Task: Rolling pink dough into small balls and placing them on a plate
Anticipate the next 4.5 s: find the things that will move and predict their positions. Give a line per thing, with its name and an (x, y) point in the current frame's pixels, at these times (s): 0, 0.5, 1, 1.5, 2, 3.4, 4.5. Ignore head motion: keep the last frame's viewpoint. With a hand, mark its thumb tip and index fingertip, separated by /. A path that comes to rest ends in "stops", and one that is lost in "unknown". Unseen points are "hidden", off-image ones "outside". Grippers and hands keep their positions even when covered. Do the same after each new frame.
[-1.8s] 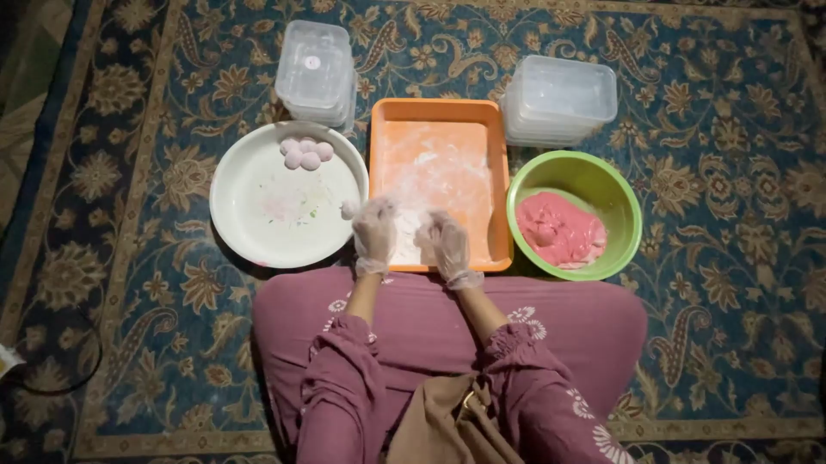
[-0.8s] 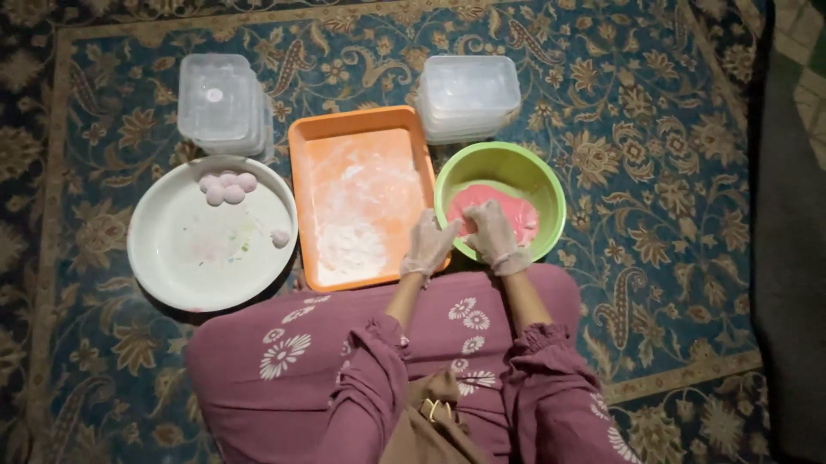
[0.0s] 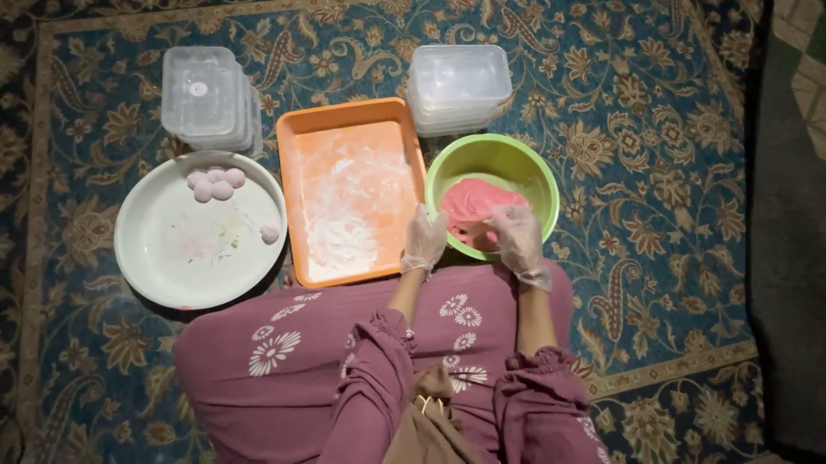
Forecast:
right hand: (472, 233)/(472, 224) (469, 214)/(474, 215) (463, 229)/(487, 196) (456, 223)/(450, 208) (490, 183)/(476, 192) (472, 185)/(485, 201) (470, 194)/(469, 186)

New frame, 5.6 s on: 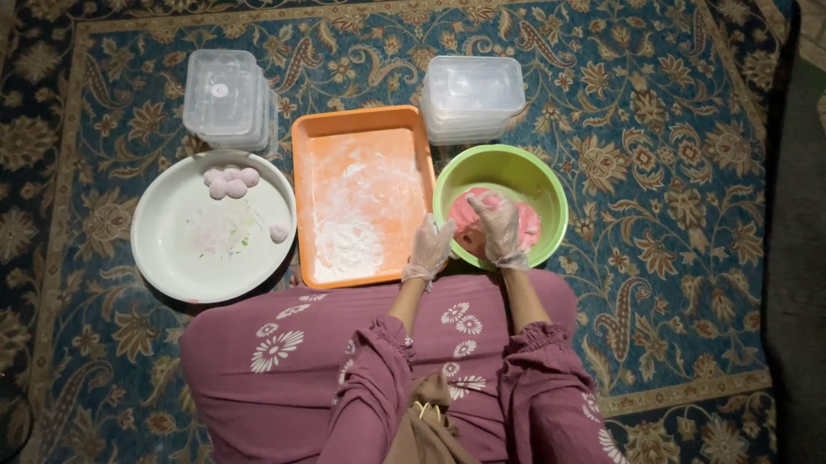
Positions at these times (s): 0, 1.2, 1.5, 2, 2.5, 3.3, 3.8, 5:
small piece of pink dough: hidden (492, 202) (491, 203) (495, 202) (498, 201) (478, 198) (446, 225) (409, 227)
left hand: (459, 221)/(444, 231) (452, 222)/(441, 231) (452, 221)/(440, 230) (452, 221)/(440, 229) (455, 223)/(442, 232) (451, 221)/(438, 232) (466, 231)/(445, 205) (421, 221)/(411, 222)
right hand: (467, 200)/(475, 208) (494, 186)/(488, 185) (460, 202)/(475, 180) (463, 196)/(477, 201) (477, 190)/(489, 206) (470, 216)/(481, 213) (441, 235)/(448, 240) (452, 234)/(450, 230)

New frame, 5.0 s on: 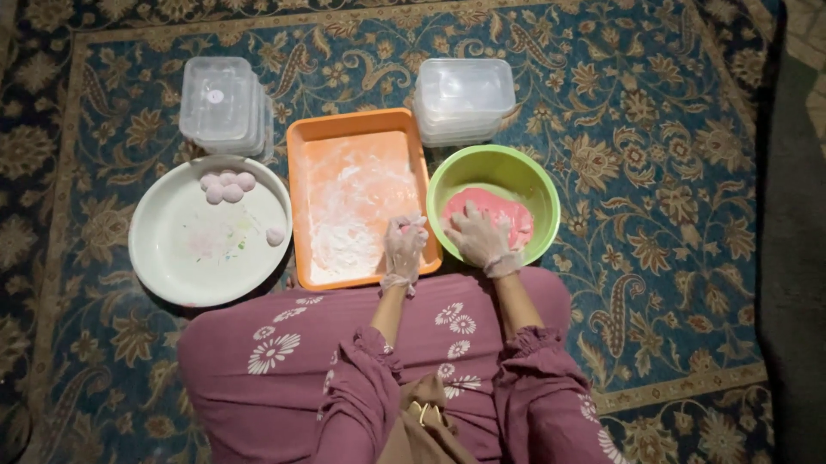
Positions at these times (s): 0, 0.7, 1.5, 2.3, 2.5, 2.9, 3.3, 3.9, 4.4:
small piece of pink dough: (408, 228) (407, 230) (408, 228) (409, 230) (408, 228) (407, 229) (412, 228) (418, 229) (367, 231)
left hand: (420, 221)/(410, 223) (422, 221)/(414, 225) (419, 219)/(416, 228) (413, 223)/(413, 226) (426, 222)/(420, 225) (422, 223)/(418, 224) (422, 227)/(424, 219) (410, 221)/(417, 218) (367, 232)/(364, 218)
right hand: (452, 235)/(450, 231) (513, 179)/(476, 147) (455, 232)/(445, 212) (491, 185)/(462, 163) (464, 211)/(446, 192) (478, 187)/(476, 178) (518, 139)/(516, 127) (531, 102)/(510, 97) (476, 175)/(439, 193)

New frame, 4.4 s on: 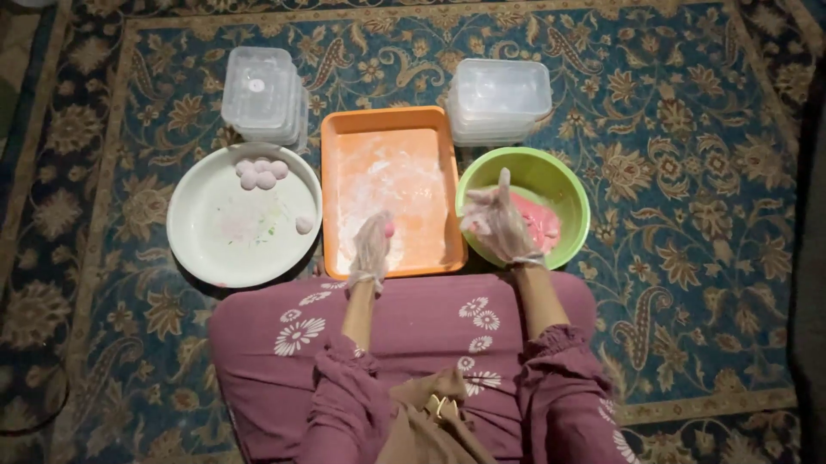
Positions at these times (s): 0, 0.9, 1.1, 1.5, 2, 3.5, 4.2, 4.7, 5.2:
left hand: (389, 229)/(386, 215) (416, 228)/(415, 225) (410, 235)/(410, 234) (404, 224)/(399, 221) (418, 236)/(422, 239) (407, 237)/(406, 227) (386, 224)/(394, 222) (422, 234)/(422, 230) (370, 264)/(397, 241)
right hand: (504, 180)/(465, 195) (445, 201)/(416, 209) (446, 199)/(416, 204) (455, 198)/(421, 198) (467, 200)/(424, 193) (440, 219)/(423, 207) (439, 210)/(427, 196) (452, 205)/(427, 195) (415, 235)/(406, 213)

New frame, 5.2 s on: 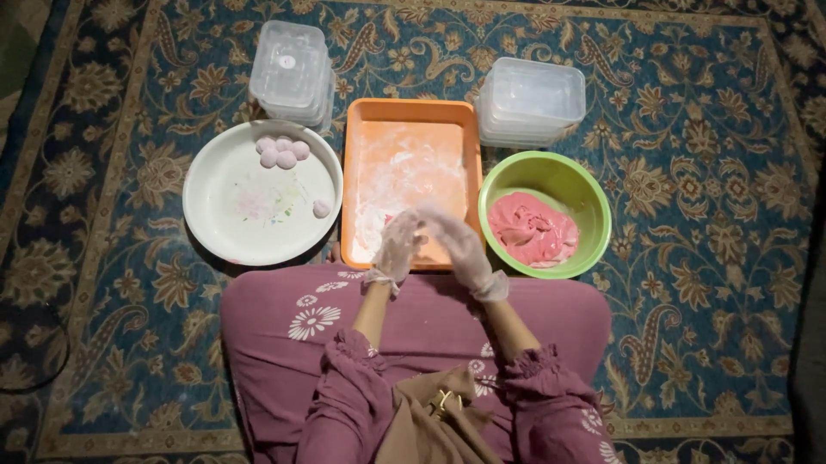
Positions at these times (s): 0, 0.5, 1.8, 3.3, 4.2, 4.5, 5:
left hand: (383, 256)/(412, 235) (403, 210)/(410, 222) (394, 234)/(404, 211) (422, 233)/(426, 230) (436, 255)/(428, 230) (428, 236)/(436, 239) (419, 226)/(413, 229)
right hand: (433, 230)/(425, 207) (411, 260)/(394, 243) (402, 260)/(398, 242) (438, 223)/(429, 210) (458, 210)/(441, 194) (458, 214)/(442, 198) (456, 215)/(439, 201)

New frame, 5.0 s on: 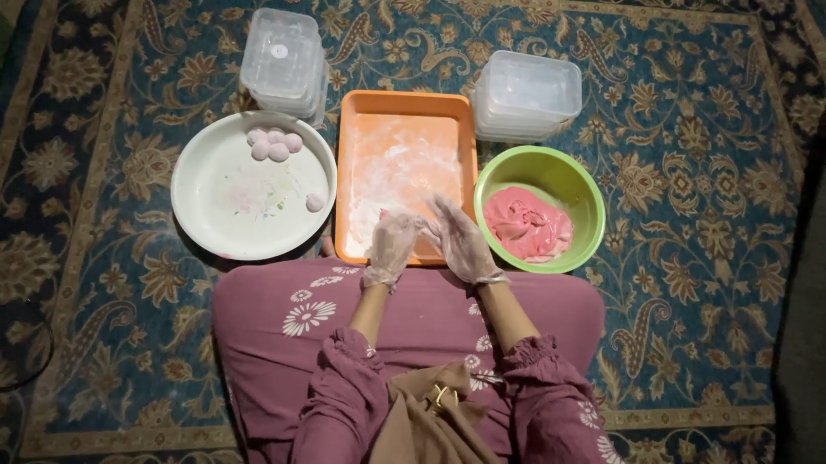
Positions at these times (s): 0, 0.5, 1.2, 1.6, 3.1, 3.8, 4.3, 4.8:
small piece of pink dough: (386, 215) (386, 215) (386, 216) (386, 227) (409, 219) (409, 231) (408, 222) (414, 230)
left hand: (415, 219)/(409, 221) (418, 228)/(416, 234) (394, 211)/(392, 209) (400, 228)/(391, 231) (399, 219)/(402, 219) (406, 228)/(403, 225) (400, 232)/(390, 221) (414, 226)/(411, 230)
right hand: (452, 207)/(435, 193) (413, 238)/(401, 216) (440, 229)/(438, 225) (435, 231)/(436, 227) (401, 222)/(406, 213) (407, 228)/(412, 230) (434, 217)/(436, 222) (410, 225)/(412, 229)

